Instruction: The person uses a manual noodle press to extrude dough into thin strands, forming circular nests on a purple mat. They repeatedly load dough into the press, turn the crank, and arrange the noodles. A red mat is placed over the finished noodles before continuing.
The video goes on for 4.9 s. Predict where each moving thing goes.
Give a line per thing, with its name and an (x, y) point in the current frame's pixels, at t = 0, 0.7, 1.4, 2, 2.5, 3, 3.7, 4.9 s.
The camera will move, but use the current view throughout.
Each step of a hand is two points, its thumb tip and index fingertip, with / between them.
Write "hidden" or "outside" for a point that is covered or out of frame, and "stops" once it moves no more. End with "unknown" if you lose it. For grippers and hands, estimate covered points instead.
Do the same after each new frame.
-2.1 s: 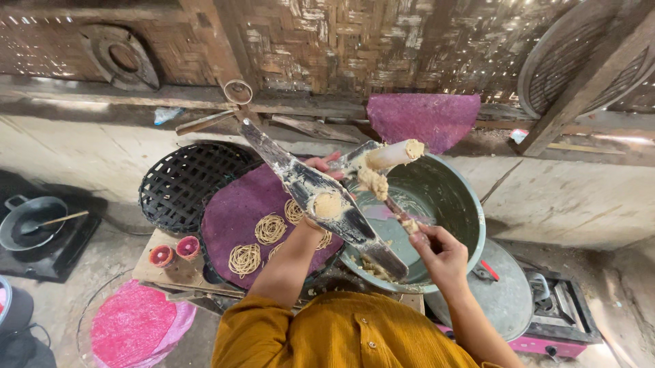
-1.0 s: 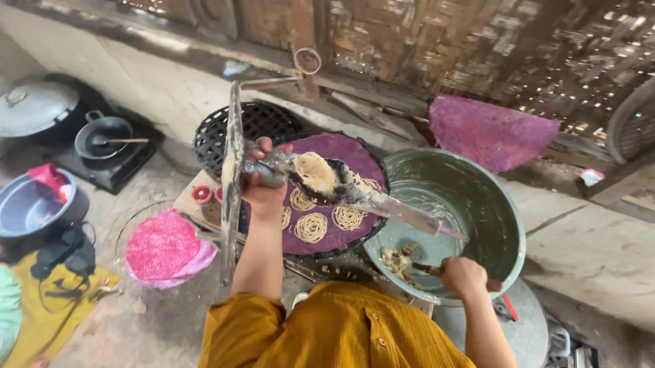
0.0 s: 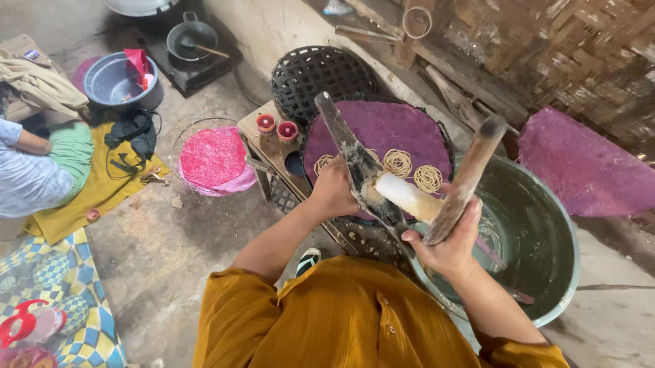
noodle press barrel with dark handles: (368, 184) (367, 182) (364, 149) (369, 164) (366, 164) (352, 162) (388, 147) (365, 127)
wooden press plunger with white piston: (455, 189) (391, 155) (408, 130) (395, 155) (396, 167) (377, 168) (412, 147) (384, 128)
left hand: (369, 192)/(375, 170) (373, 193)/(376, 174) (336, 80)/(375, 5) (335, 54)/(352, 65) (331, 57)/(344, 70) (317, 53)/(330, 68) (367, 28)/(405, 33) (333, 10)/(372, 8)
right hand: (402, 237)/(477, 204) (375, 218)/(418, 162) (441, 188)/(394, 179) (409, 195)/(399, 202) (410, 220)/(412, 215) (387, 224)/(393, 213) (425, 192)/(411, 209) (396, 173)/(407, 187)

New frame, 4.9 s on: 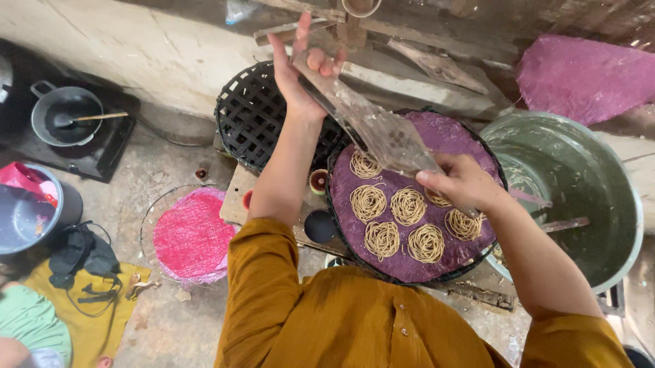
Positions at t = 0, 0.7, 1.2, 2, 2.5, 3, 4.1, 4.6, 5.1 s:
noodle press barrel with dark handles: (368, 148) (397, 154) (415, 165) (415, 154) (416, 176) (501, 167) (514, 185) (509, 167) (500, 181)
wooden press plunger with white piston: (391, 140) (420, 149) (434, 156) (435, 146) (438, 171) (532, 158) outside (603, 169) (599, 184)
wooden-handled dough spatula: (553, 227) (553, 227) (553, 227) (553, 227) (553, 227) (553, 227) (553, 227) (553, 227) (531, 221)
left hand: (265, 34)/(309, 9) (317, 29)/(363, 9) (359, 38)/(396, 32) (340, 27)/(380, 15) (364, 60)/(400, 53) (462, 141)/(479, 98) (512, 205)/(512, 175) (560, 179)/(557, 153) (547, 195)/(542, 165)
right hand: (423, 177)/(431, 178) (451, 187)/(438, 174) (463, 184)/(459, 192) (462, 185)/(468, 167) (464, 205)/(465, 193) (550, 218)/(519, 206) outside (577, 168)/(592, 145) (505, 227)/(499, 217)

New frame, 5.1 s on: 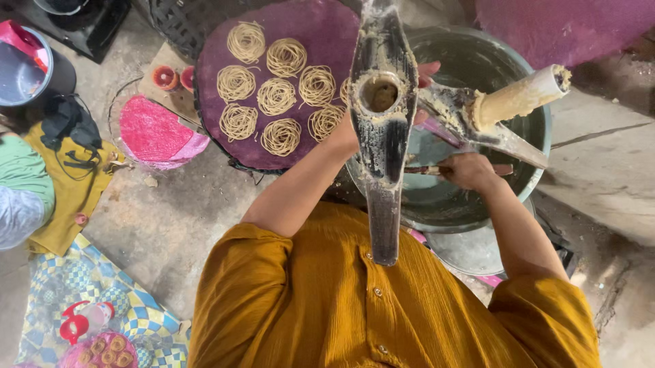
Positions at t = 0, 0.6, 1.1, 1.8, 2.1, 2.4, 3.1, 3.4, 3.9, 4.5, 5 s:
noodle press barrel with dark handles: (382, 94) (384, 105) (384, 93) (377, 80) (373, 79) (376, 81) (366, 77) (349, 68) (359, 76) (348, 77) (321, 65)
wooden press plunger with white piston: (481, 114) (483, 126) (479, 112) (469, 101) (466, 98) (467, 100) (459, 96) (444, 88) (447, 97) (440, 96) (410, 95)
wooden-handled dough spatula: (450, 170) (425, 195) (442, 180) (427, 187) (465, 171) (445, 177) (417, 183) (444, 189) (444, 175) (413, 184) (465, 197)
left hand: (425, 119)/(430, 83) (428, 131)/(435, 94) (415, 119)/(426, 77) (416, 108)/(421, 67) (408, 102)/(418, 62) (413, 108)/(418, 66) (403, 103)/(408, 60) (389, 94)/(392, 53) (392, 99)/(399, 61) (375, 91)/(386, 53) (360, 83)/(359, 52)
right hand: (428, 174)/(432, 165) (409, 197)/(410, 192) (421, 180)/(425, 179) (415, 193)/(415, 185) (455, 176)/(459, 168) (429, 175)/(434, 173) (405, 190)/(406, 177) (439, 198)/(441, 184) (429, 175)/(434, 169) (403, 190)/(404, 177) (468, 212)/(464, 193)

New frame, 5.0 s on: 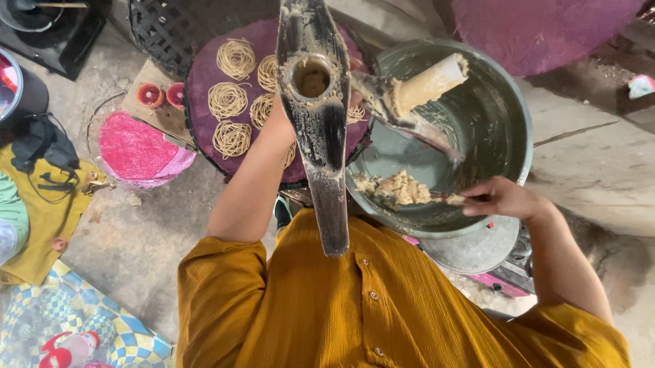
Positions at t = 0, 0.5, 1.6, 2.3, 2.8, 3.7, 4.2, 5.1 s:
noodle press barrel with dark handles: (311, 79) (396, 102) (409, 99) (422, 111) (397, 93) (415, 111) (415, 96) (404, 96)
wooden press plunger with white piston: (399, 104) (419, 127) (428, 143) (438, 151) (422, 149) (432, 152) (436, 139) (426, 140)
wooden-handled dough spatula: (455, 199) (551, 166) (518, 96) (528, 102) (530, 104) (512, 117) (529, 106) (509, 127)
left hand: (350, 95)/(347, 65) (401, 123)/(402, 87) (405, 114)/(404, 82) (414, 122)/(413, 108) (403, 106)/(402, 82) (409, 125)/(404, 109) (409, 117)/(409, 96) (395, 115)/(394, 101)
right hand: (458, 213)/(453, 196) (557, 186)/(543, 164) (531, 95)/(563, 90) (467, 123)/(463, 110) (532, 116)/(550, 95) (465, 132)/(457, 121) (542, 120)/(560, 93) (516, 127)/(521, 118)

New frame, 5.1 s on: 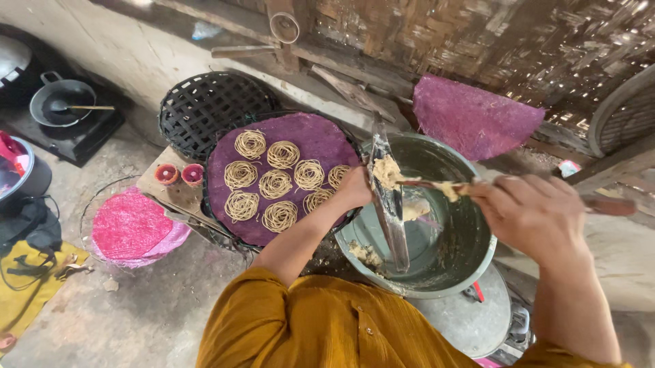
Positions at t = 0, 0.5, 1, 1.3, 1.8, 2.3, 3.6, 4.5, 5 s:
noodle press barrel with dark handles: (385, 176) (390, 167) (397, 176) (384, 166) (297, 114) (334, 180) (185, 244) (217, 247) (345, 185)
wooden press plunger with white piston: (407, 212) (416, 203) (416, 217) (410, 204) (381, 157) (409, 204) (172, 251) (185, 265) (385, 160)
wooden-handled dough spatula: (471, 190) (462, 202) (458, 192) (443, 223) (419, 253) (391, 243) stops
left hand: (379, 191)/(376, 180) (388, 178)/(385, 168) (390, 192)/(387, 178) (380, 178)/(377, 163) (338, 131)/(334, 105) (345, 194)/(357, 143) (217, 235)/(191, 212) (224, 237)/(210, 216) (340, 203)/(347, 160)
right hand: (477, 192)/(480, 185) (461, 211)/(472, 201) (457, 201)/(467, 191) (447, 231)/(454, 217) (415, 256)/(418, 245) (444, 213)/(385, 202) (379, 153)/(373, 160) (389, 238)/(379, 237) (419, 231)/(368, 205)

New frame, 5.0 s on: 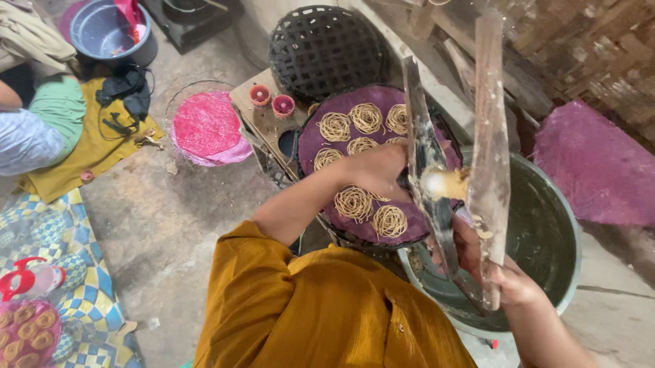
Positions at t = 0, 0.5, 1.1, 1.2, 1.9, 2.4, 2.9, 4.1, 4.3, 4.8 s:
noodle press barrel with dark handles: (428, 184) (474, 230) (459, 219) (470, 207) (445, 196) (452, 207) (456, 163) (440, 176) (443, 180) (456, 170)
wooden press plunger with white piston: (487, 179) (556, 224) (502, 217) (512, 204) (484, 204) (485, 215) (481, 154) (463, 169) (472, 182) (478, 166)
left hand: (412, 199)/(440, 160) (488, 148)/(554, 62) (435, 82)/(465, 93) (440, 68)/(472, 78) (418, 51)/(449, 70) (436, 82)/(459, 100) (428, 15)/(484, 17) (392, 28)/(443, 21) (411, 46)/(464, 43) (419, 20)/(480, 22)
right hand: (494, 272)/(439, 214) (599, 314)/(495, 267) (538, 292)/(511, 266) (542, 288)/(506, 271) (506, 289)/(482, 270) (500, 285)/(482, 274) (499, 204)/(475, 207) (485, 226)/(473, 220) (488, 238)/(479, 237) (485, 211)/(475, 197)

